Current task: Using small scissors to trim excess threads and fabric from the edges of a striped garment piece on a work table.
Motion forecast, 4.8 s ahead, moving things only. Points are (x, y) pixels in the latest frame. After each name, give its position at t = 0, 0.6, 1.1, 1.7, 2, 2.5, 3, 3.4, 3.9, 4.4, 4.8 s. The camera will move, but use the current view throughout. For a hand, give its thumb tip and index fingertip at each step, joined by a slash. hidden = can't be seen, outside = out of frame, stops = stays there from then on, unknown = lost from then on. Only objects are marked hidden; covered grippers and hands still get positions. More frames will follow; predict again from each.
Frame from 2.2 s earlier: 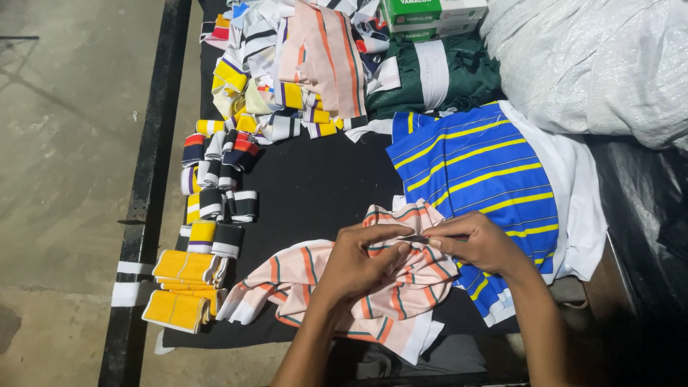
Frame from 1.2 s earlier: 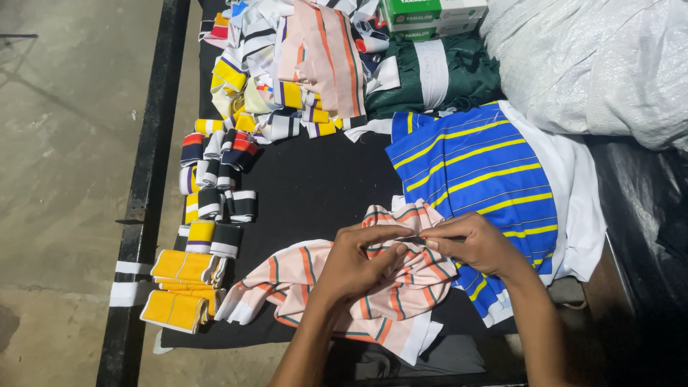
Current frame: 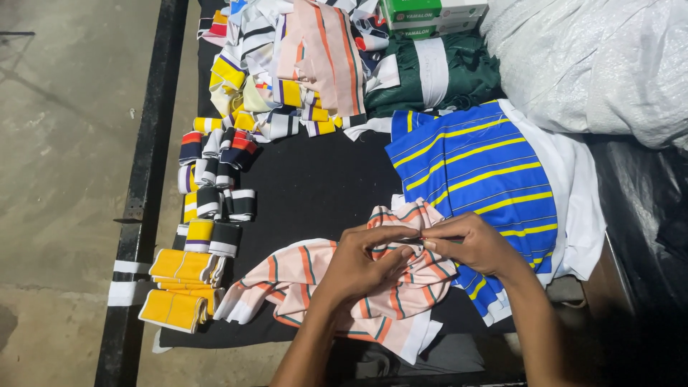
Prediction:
small red and green thread scissors: (432, 239) (432, 237) (432, 238) (432, 239) (432, 240) (440, 234) (438, 231) (446, 232) (445, 209) (441, 214) (441, 213)
left hand: (411, 248)/(419, 227) (412, 252)/(420, 229) (412, 250)/(420, 225) (413, 252)/(420, 225) (415, 255)/(423, 228) (411, 251)/(411, 212) (397, 245)/(400, 192) (400, 244)/(404, 198) (385, 242)/(407, 232) (385, 242)/(402, 236) (395, 247)/(408, 233)
right hand: (424, 242)/(409, 234) (426, 244)/(412, 237) (425, 243)/(412, 237) (424, 242)/(411, 234) (422, 245)/(410, 239) (443, 239)/(430, 228) (442, 238)/(423, 225) (455, 237)/(435, 226) (448, 214)/(436, 197) (434, 218)/(428, 200) (435, 217)/(427, 199)

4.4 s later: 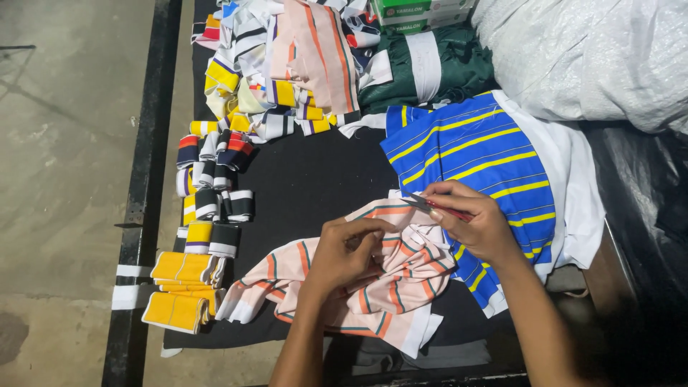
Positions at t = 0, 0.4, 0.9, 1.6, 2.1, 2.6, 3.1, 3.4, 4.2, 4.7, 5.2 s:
small red and green thread scissors: (436, 207) (436, 206) (433, 225) (425, 229) (426, 228) (422, 228) (429, 229) (428, 229) (426, 233) stops
left hand: (381, 237)/(398, 231) (391, 241)/(403, 228) (396, 228)/(394, 211) (400, 233)/(400, 216) (396, 234)/(394, 215) (401, 236)/(403, 217) (389, 236)/(402, 219) (382, 236)/(400, 220) (402, 249)/(412, 226) stops
right hand: (430, 212)/(423, 195) (430, 210)/(422, 193) (431, 229)/(419, 218) (426, 231)/(413, 222) (427, 230)/(414, 219) (425, 230)/(410, 221) (428, 231)/(415, 221) (426, 234)/(416, 223) (425, 234)/(410, 226) stops

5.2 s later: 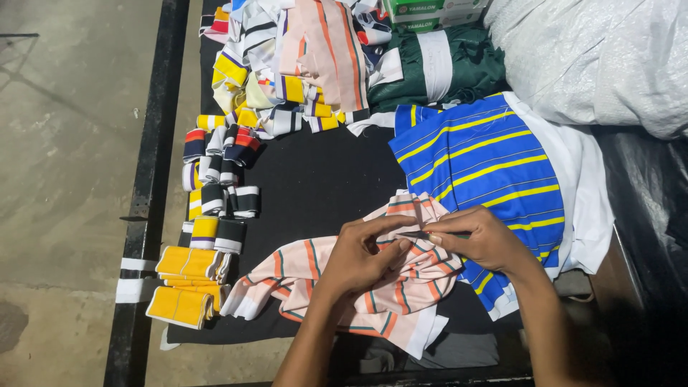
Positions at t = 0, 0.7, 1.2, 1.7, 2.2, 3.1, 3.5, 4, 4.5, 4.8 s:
small red and green thread scissors: (433, 234) (433, 235) (431, 237) (446, 228) (443, 226) (442, 210) (441, 211) (445, 217) (440, 216) (441, 213)
left hand: (410, 248)/(421, 226) (408, 244)/(419, 224) (411, 247)/(423, 223) (395, 234)/(413, 209) (402, 237)/(406, 188) (403, 250)/(412, 238) (389, 244)/(403, 230) (386, 242)/(397, 234) (392, 240)/(400, 230) (394, 226)/(393, 210)
right hand: (432, 236)/(418, 226) (432, 237)/(418, 228) (429, 239)/(416, 232) (449, 234)/(436, 222) (452, 231)/(431, 220) (452, 218)/(438, 203) (447, 219)/(434, 201) (442, 224)/(429, 204) (437, 223)/(426, 204) (437, 219)/(426, 200)

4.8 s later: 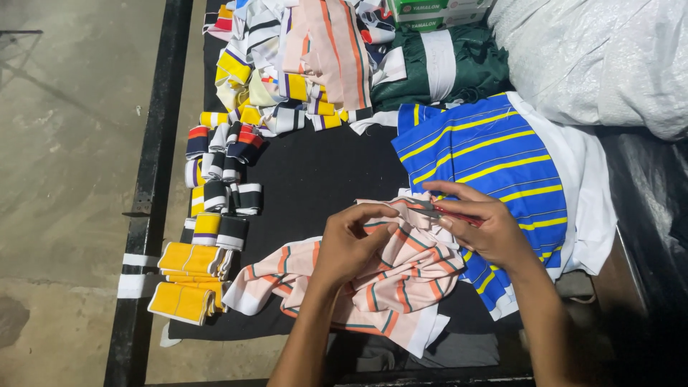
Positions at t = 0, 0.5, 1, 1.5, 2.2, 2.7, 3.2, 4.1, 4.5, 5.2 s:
small red and green thread scissors: (444, 213) (438, 227) (434, 226) (439, 226) (436, 231) stops
left hand: (397, 225)/(396, 209) (397, 223)/(397, 203) (403, 232)/(407, 213) (402, 232)/(406, 213) (405, 235)/(410, 217) (410, 239)/(416, 219) (410, 236)/(413, 215) (411, 236)/(416, 214) (414, 238)/(418, 214) (400, 240)/(414, 219)
right hand: (440, 219)/(429, 200) (440, 232)/(428, 220) (440, 232)/(426, 220) (438, 229)/(423, 217) (436, 234)/(424, 222) stops

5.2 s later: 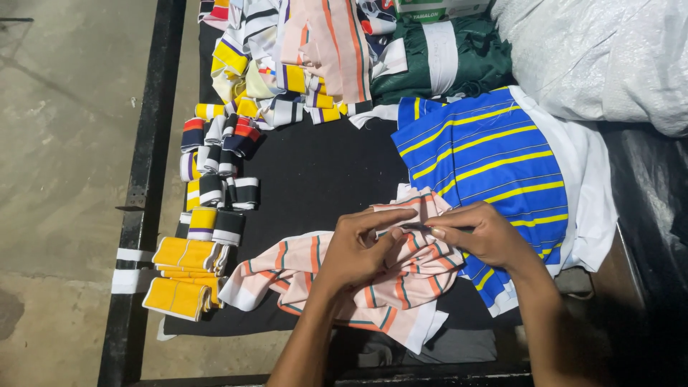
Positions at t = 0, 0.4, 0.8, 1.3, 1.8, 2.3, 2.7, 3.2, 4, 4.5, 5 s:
left hand: (399, 236)/(414, 215) (401, 241)/(417, 214) (400, 243)/(416, 214) (402, 243)/(418, 212) (406, 245)/(419, 214) (407, 246)/(421, 213) (410, 245)/(423, 210) (410, 249)/(423, 211) (411, 249)/(423, 209) (414, 247)/(426, 207) (414, 247)/(428, 203)

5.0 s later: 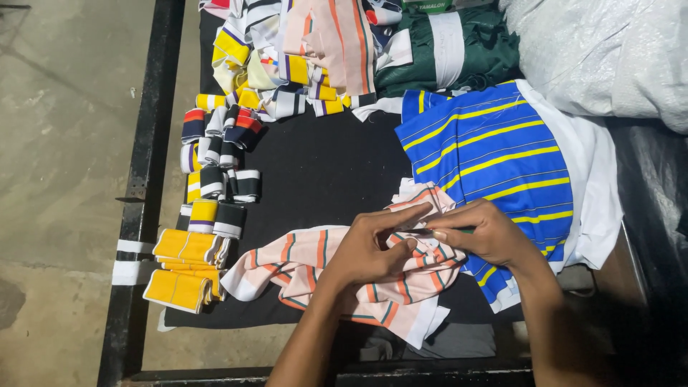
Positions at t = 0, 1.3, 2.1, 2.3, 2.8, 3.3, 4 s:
pink striped garment piece: (381, 279) (375, 263) (365, 262) (362, 261) (369, 276) (367, 264) (365, 255)
small red and green thread scissors: (436, 229) (456, 203) (456, 203) (456, 203) (456, 203) (456, 203) hidden
left hand: (419, 244)/(433, 199) (354, 231)/(373, 178) (296, 199)/(332, 144) (287, 189)/(312, 144) (408, 250)/(400, 186) (365, 199)/(375, 181) (335, 205)/(340, 169)
right hand: (436, 233)/(422, 225) (420, 250)/(413, 248) (384, 278)/(368, 272) (394, 268)/(380, 267) (398, 208)/(375, 198) (420, 245)/(419, 217) (389, 213)/(393, 214)

